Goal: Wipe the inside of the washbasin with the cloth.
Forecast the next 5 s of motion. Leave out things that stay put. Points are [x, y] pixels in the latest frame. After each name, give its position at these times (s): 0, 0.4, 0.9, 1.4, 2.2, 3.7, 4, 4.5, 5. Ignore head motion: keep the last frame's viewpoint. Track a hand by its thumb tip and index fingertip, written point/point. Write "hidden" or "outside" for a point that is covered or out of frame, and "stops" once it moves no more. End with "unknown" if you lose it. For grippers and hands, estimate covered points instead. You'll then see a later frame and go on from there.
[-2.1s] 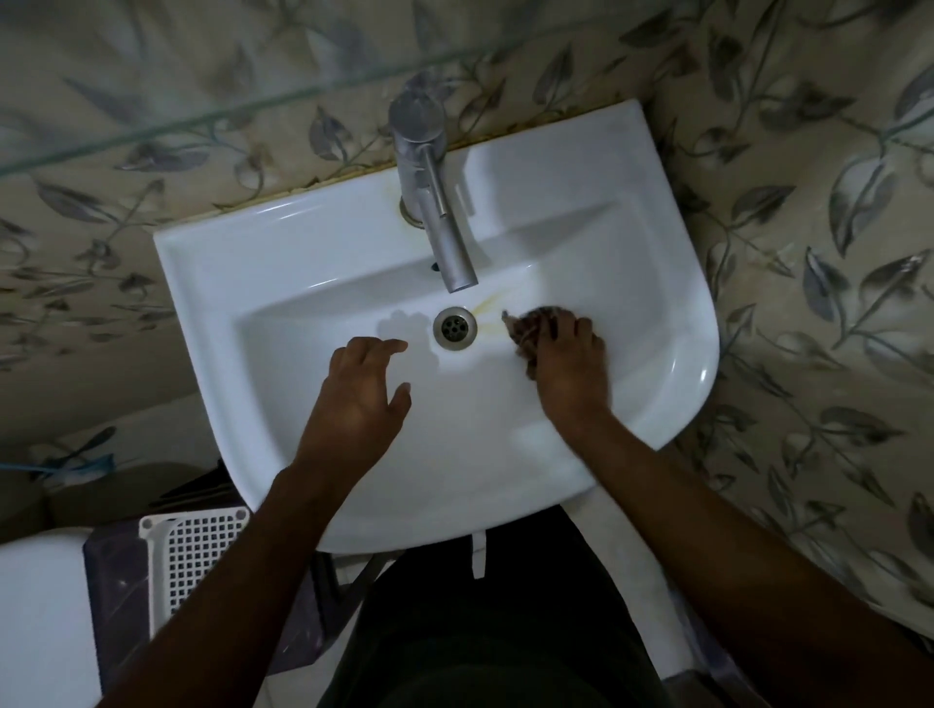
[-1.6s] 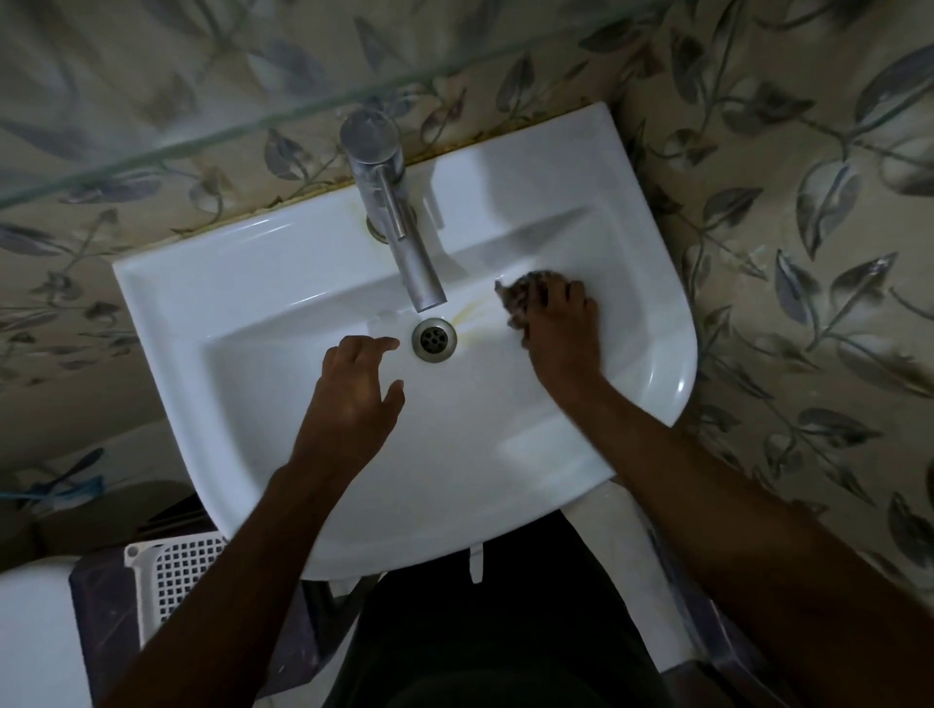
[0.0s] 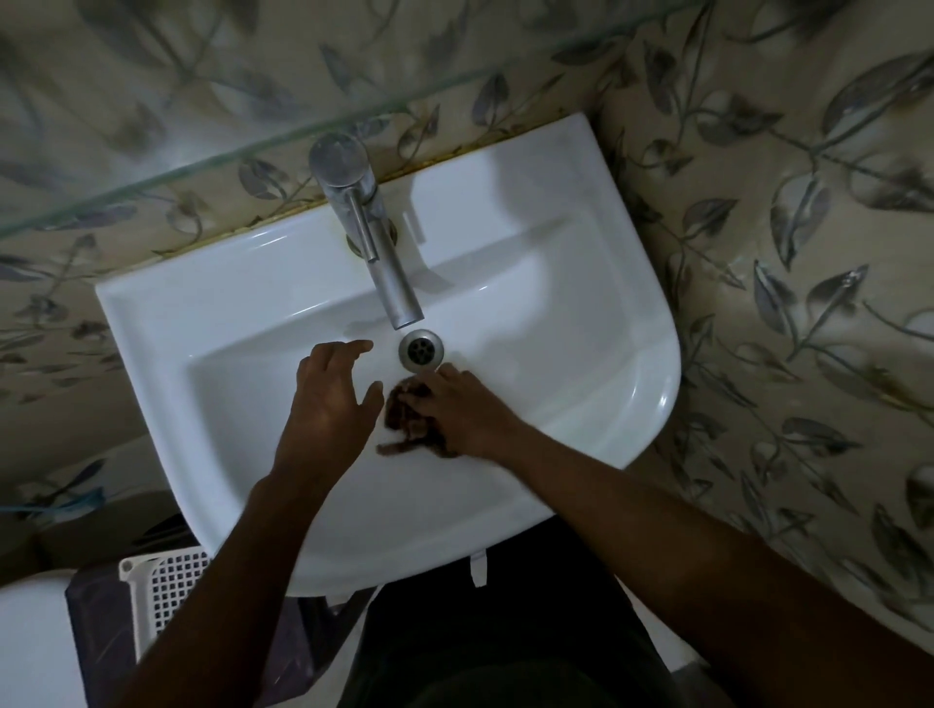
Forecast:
brown patterned cloth: [412, 416] [441, 431] [533, 412] [557, 344] [465, 442] [394, 514] [560, 432] [378, 533] [268, 497]
left hand: [378, 388]/[369, 346] [436, 405]/[424, 362] [493, 384]/[491, 339] [474, 394]/[468, 351] [415, 414]/[404, 375] [375, 478]/[382, 444] [383, 464]/[403, 433] [320, 492]/[334, 455] [232, 530]/[240, 485]
right hand: [431, 438]/[410, 391] [464, 456]/[453, 414] [548, 446]/[557, 408] [568, 364]/[586, 353] [476, 455]/[485, 425] [385, 512]/[394, 501] [556, 439]/[565, 424] [379, 543]/[384, 521] [252, 514]/[274, 481]

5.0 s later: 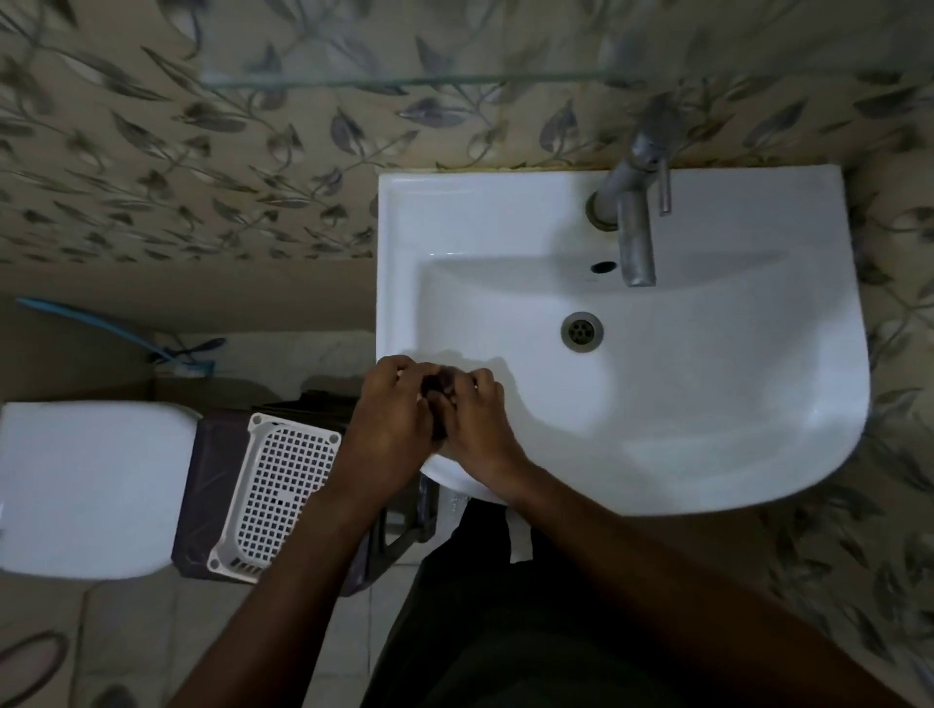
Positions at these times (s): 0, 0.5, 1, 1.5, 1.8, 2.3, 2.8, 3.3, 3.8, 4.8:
brown patterned cloth: [436, 394] [429, 319] [435, 301] [445, 294] [556, 310] [558, 316] [602, 321] [585, 390] [633, 415] [646, 465]
left hand: [419, 403]/[437, 369] [404, 380]/[413, 336] [407, 337]/[409, 293] [423, 338]/[436, 294] [465, 343]/[477, 305] [496, 335]/[511, 298] [545, 340]/[563, 307] [595, 353]/[610, 321] [645, 380]/[671, 351] [622, 392]/[646, 363]
right hand: [430, 399]/[437, 385] [426, 324]/[445, 309] [433, 297]/[448, 299] [448, 293]/[463, 294] [517, 350]/[562, 317] [550, 333]/[576, 315] [604, 361]/[611, 323] [585, 423]/[588, 391] [644, 434]/[645, 414] [656, 493]/[656, 468]

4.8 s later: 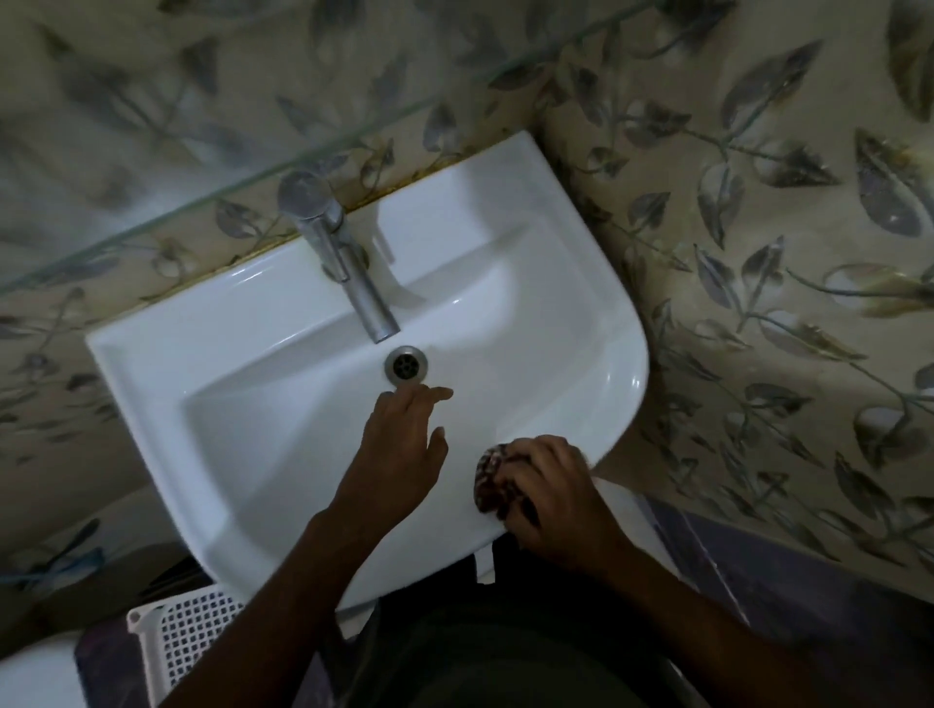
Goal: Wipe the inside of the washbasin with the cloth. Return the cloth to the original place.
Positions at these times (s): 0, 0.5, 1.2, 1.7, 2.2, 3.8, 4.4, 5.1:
brown patterned cloth: [495, 480] [357, 556] [225, 573] [182, 521] [120, 402] hidden hidden hidden
left hand: [438, 430]/[448, 391] [293, 529]/[290, 484] [167, 604]/[150, 572] [145, 586]/[121, 559] [131, 556]/[96, 529] unknown
right hand: [511, 504]/[506, 478] [379, 571]/[360, 554] [239, 587]/[229, 561] [200, 529]/[185, 503] [154, 411]/[128, 379] unknown

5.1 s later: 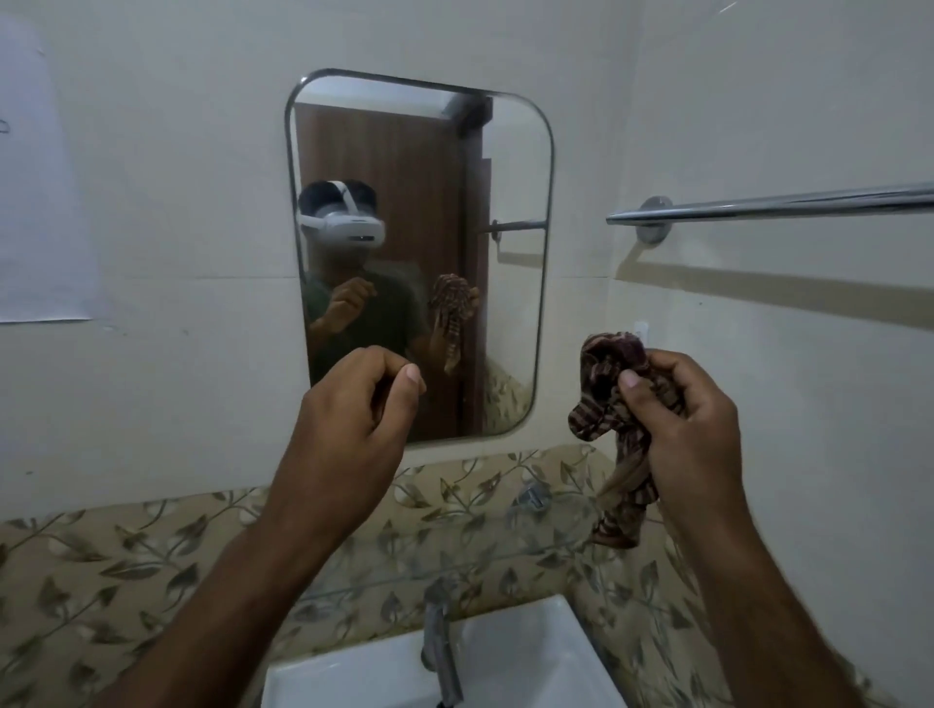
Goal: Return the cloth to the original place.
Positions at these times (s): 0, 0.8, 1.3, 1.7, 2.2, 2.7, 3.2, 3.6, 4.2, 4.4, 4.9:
brown patterned cloth: [622, 416] [702, 412] [631, 410] [646, 440] [553, 388] [494, 348] [215, 513] outside outside outside outside
left hand: [414, 372]/[420, 390] [470, 359]/[477, 379] [360, 397]/[368, 409] [380, 413]/[390, 425] [275, 237]/[298, 247] [157, 217]/[204, 235] outside outside outside outside outside
right hand: [625, 372]/[625, 358] [710, 366]/[709, 352] [636, 369]/[635, 363] [648, 396]/[645, 387] [557, 337]/[552, 323] [497, 287]/[485, 271] [196, 456]/[181, 451] outside outside outside outside

